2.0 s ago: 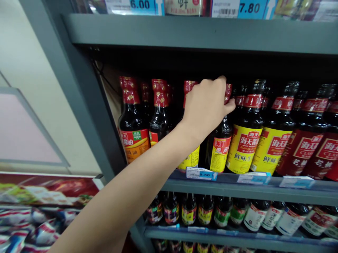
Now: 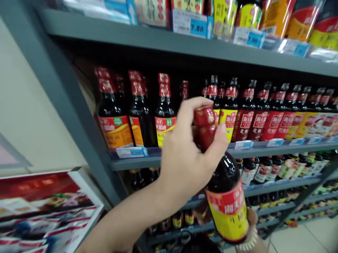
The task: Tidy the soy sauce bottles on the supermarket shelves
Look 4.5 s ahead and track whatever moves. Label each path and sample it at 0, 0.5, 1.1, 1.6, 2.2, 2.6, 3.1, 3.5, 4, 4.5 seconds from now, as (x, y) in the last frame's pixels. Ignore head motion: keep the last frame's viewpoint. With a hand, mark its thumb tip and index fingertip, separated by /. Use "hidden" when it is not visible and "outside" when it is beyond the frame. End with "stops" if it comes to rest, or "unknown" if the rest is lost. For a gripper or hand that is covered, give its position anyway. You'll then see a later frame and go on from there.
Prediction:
dark soy sauce bottle with red cap and yellow-red label: (223, 186) (227, 186) (216, 182) (208, 179) (207, 187) (210, 188) (210, 187) (210, 187) (215, 192) (217, 196)
left hand: (220, 123)/(210, 103) (225, 137)/(217, 128) (217, 155)/(203, 127) (214, 158)/(199, 135) (215, 165)/(199, 141) (218, 166)/(201, 141) (216, 165)/(200, 139) (208, 160)/(200, 139) (206, 160)/(201, 141) (207, 167)/(206, 144)
right hand: (252, 211)/(208, 186) (241, 198)/(217, 192) (221, 207)/(227, 182) (202, 201)/(220, 176) (200, 214)/(219, 181) (202, 216)/(223, 183) (204, 215)/(222, 183) (211, 217)/(225, 186) (224, 224)/(231, 196) (232, 228)/(225, 199)

